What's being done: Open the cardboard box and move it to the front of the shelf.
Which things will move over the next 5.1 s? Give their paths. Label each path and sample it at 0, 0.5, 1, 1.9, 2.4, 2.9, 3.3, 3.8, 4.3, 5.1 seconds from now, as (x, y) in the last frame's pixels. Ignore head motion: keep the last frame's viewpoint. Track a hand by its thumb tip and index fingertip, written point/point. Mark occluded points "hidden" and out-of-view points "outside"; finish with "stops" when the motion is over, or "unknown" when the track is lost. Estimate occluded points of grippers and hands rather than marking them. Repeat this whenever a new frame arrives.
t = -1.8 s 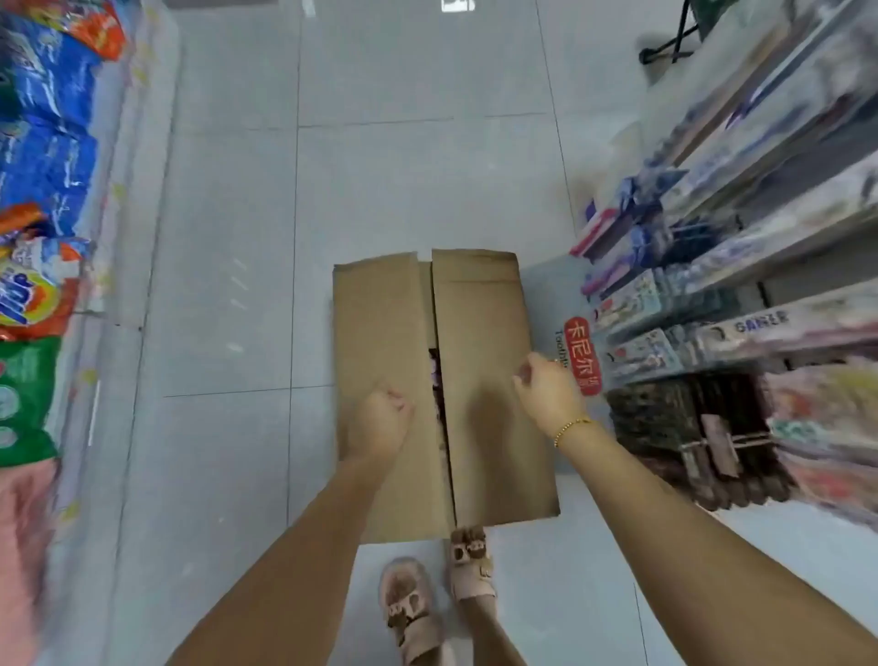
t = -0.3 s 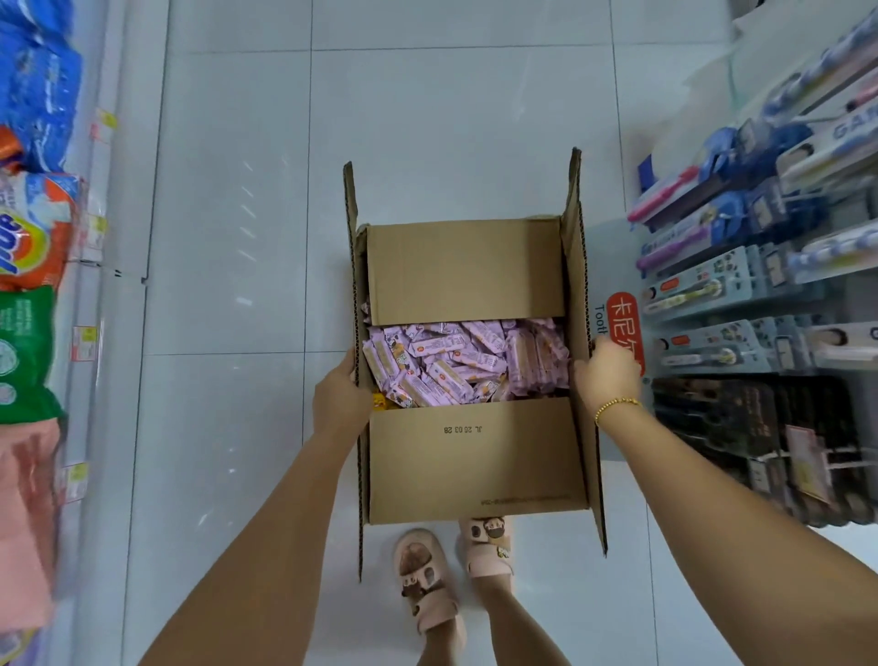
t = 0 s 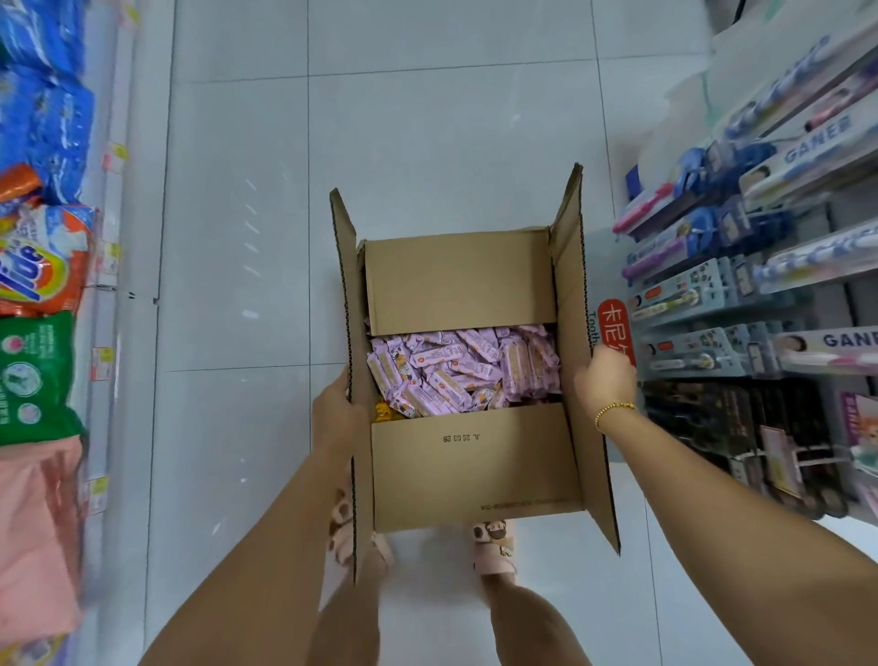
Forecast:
cardboard box: (469, 378) (452, 356) (378, 218) outside outside outside outside outside outside outside
left hand: (370, 383)/(366, 357) (332, 339)/(355, 326) (224, 171)/(257, 151) outside outside outside outside outside outside outside
right hand: (589, 371)/(592, 366) (604, 341)/(610, 332) (596, 239)/(597, 240) outside outside outside outside outside outside outside

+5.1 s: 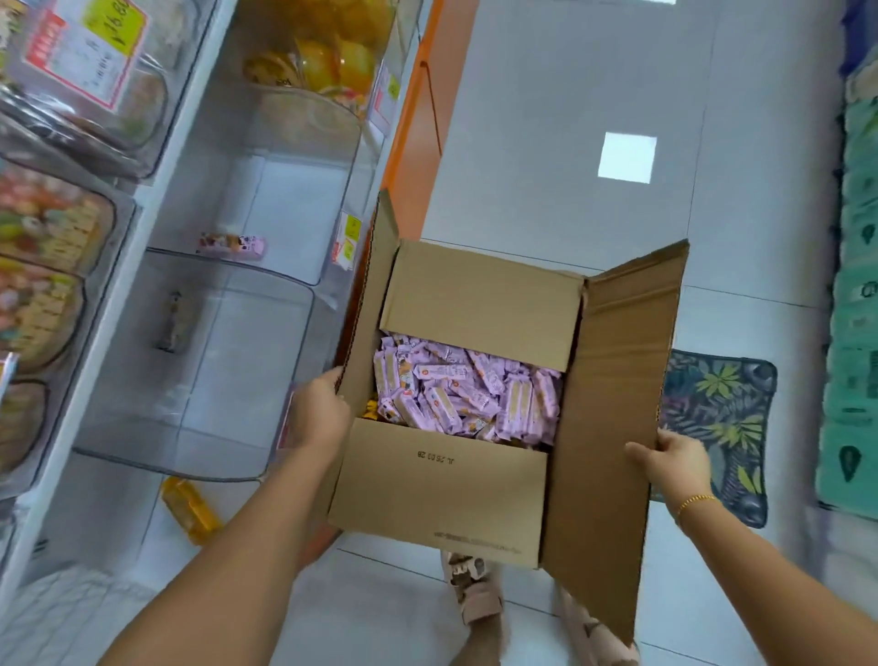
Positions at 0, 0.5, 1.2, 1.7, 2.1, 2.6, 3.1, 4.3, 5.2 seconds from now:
cardboard box: (464, 405) (526, 416) (521, 446) (512, 432) (505, 401) (483, 384) (479, 392) (486, 370) (482, 346)
left hand: (330, 397)/(341, 364) (471, 473)/(460, 447) (465, 524)/(463, 539) (469, 468)/(483, 488) (510, 423)/(494, 418) (516, 513)/(483, 505) (492, 530)/(459, 566) (435, 329)/(430, 325) (390, 350)/(333, 352)
right hand: (628, 444)/(627, 436) (700, 475)/(678, 450) (615, 361)/(583, 353) (549, 345)/(517, 341) (545, 373)/(519, 385) (564, 297)/(558, 298) (572, 248)/(532, 209) (484, 265)/(456, 241) (608, 289)/(566, 264)

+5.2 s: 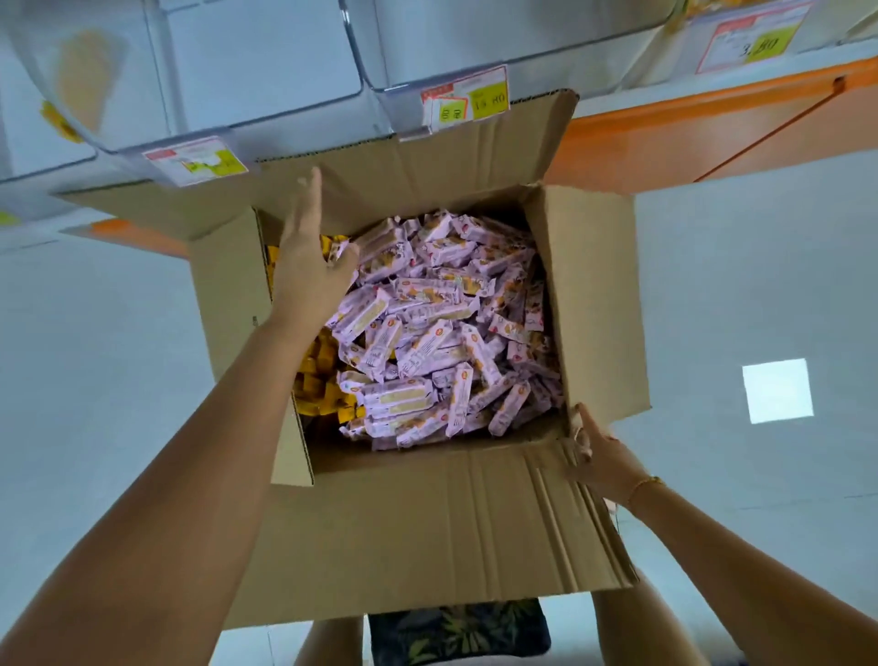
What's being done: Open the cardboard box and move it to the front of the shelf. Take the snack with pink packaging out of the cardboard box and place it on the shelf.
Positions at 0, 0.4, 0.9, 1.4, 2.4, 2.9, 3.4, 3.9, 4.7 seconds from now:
cardboard box: (418, 350) (420, 334) (416, 316) (421, 305) (421, 303) (428, 317) (447, 352) (402, 297) (402, 297)
leaf-patterned folding stool: (460, 630) (460, 630) (460, 630) (458, 640) (415, 627) (415, 627) hidden hidden hidden
left hand: (354, 239)/(310, 165) (341, 508)/(329, 443) (312, 593)/(310, 595) (411, 634)/(405, 647) (358, 466)/(327, 432) (229, 409)/(143, 399) (240, 358)/(230, 349) (397, 368)/(371, 372) (341, 316)/(342, 310)
right hand: (560, 467)/(580, 403) (515, 540)/(505, 450) (490, 472)/(481, 433) (451, 514)/(435, 440) (464, 449)/(418, 433) (445, 446)/(423, 435) (404, 428)/(417, 427) (450, 343)/(432, 330) (355, 371)/(391, 336)

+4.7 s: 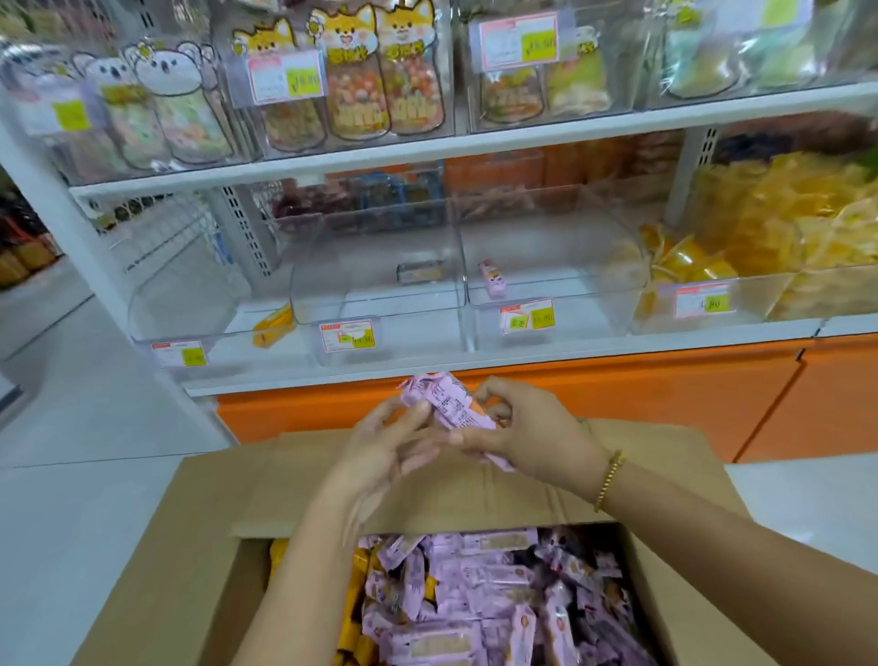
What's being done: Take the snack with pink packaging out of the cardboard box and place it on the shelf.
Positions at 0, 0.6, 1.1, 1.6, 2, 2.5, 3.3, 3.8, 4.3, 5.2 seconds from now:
pink snack packet: (423, 394) (446, 362) (465, 336) (522, 252) (523, 283) (492, 275) stops
pink snack packet: (469, 419) (501, 326) (497, 334) (538, 248) (538, 282) (505, 276) stops
pink snack packet: hidden hidden hidden hidden hidden hidden hidden (519, 471) (534, 340) (521, 286)
pink snack packet: hidden hidden hidden hidden hidden hidden (524, 633) (557, 457) (562, 355) (539, 287)
left hand: (431, 409)/(434, 403) (429, 330)/(463, 336) (452, 296)/(495, 301) (445, 243)/(458, 248) (461, 247)/(458, 244) (456, 248)/(456, 252) (420, 626)/(435, 592) (487, 514)/(519, 445) (561, 369)/(534, 328) (525, 279)/(522, 286)
right hand: (439, 443)/(473, 421) (494, 329)/(482, 313) (505, 300)/(475, 270) (536, 265)/(545, 233) (506, 274)/(518, 270) (489, 243)/(500, 258) (496, 664)/outside (566, 461)/(538, 469) (560, 349)/(565, 337) (533, 322)/(534, 272)

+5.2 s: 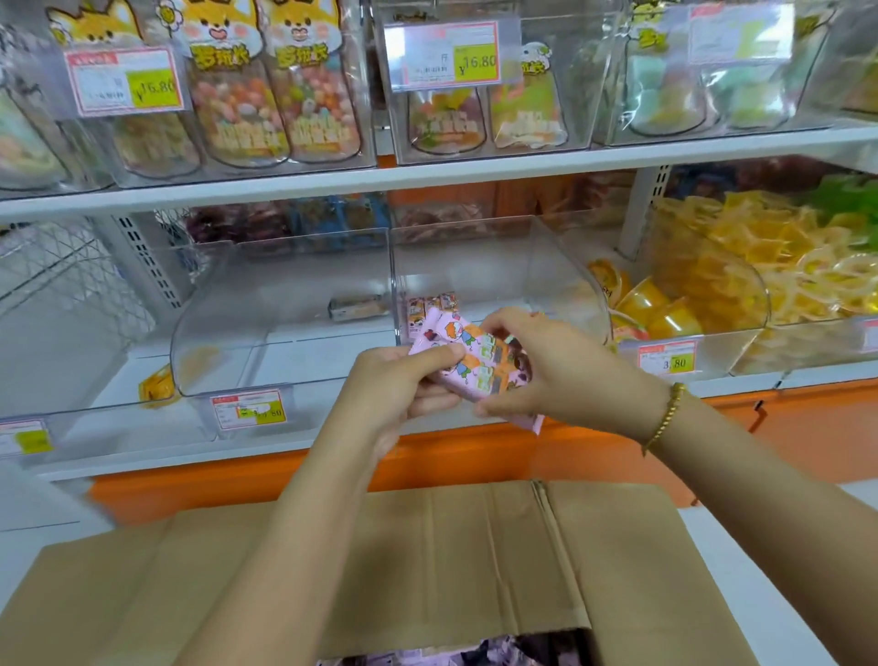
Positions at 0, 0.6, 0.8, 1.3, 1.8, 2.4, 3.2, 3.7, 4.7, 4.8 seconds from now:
pink snack packet: (460, 361) (477, 310) (466, 311) stops
pink snack packet: (483, 360) (493, 311) (483, 310) stops
pink snack packet: hidden hidden hidden hidden outside (457, 662) (484, 559) (471, 423) (509, 316) (509, 316)
pink snack packet: hidden hidden hidden outside outside outside (504, 504) (477, 389) (519, 310) (520, 312)
left hand: (464, 353)/(461, 361) (404, 357)/(395, 328) (400, 357)/(393, 331) (375, 607)/outside outside outside (484, 578)/(504, 537) (440, 398)/(478, 395) (409, 334)/(407, 297) (409, 335)/(405, 299)
right hand: (474, 410)/(476, 340) (457, 308)/(484, 304) (458, 288)/(475, 310) (433, 589)/(483, 609) outside (522, 660)/(483, 640) (500, 498)/(492, 475) (489, 446)/(467, 358) (484, 296)/(489, 290) (484, 302)/(488, 301)

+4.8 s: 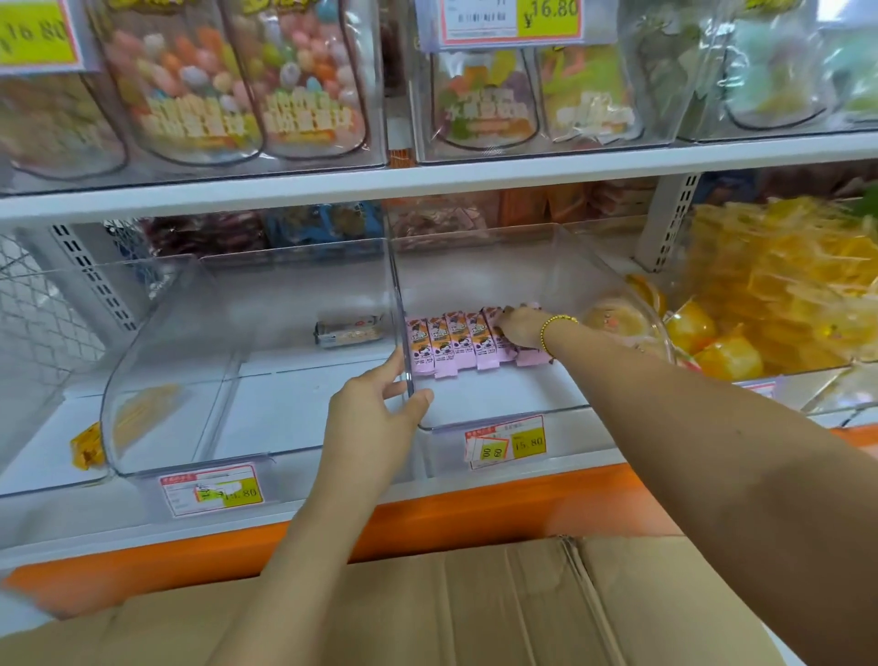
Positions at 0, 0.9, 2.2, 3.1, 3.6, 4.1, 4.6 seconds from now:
pink snack packet: hidden hidden outside (527, 400) (431, 402) (434, 419) (434, 419)
pink snack packet: hidden outside outside (566, 388) (456, 402) (458, 411) (458, 411)
left hand: (423, 382)/(416, 334) outside outside (468, 450)/(449, 420) (355, 494)/(356, 442) outside outside
right hand: (502, 326)/(504, 324) outside outside (541, 443)/(580, 425) (431, 396)/(450, 401) outside outside

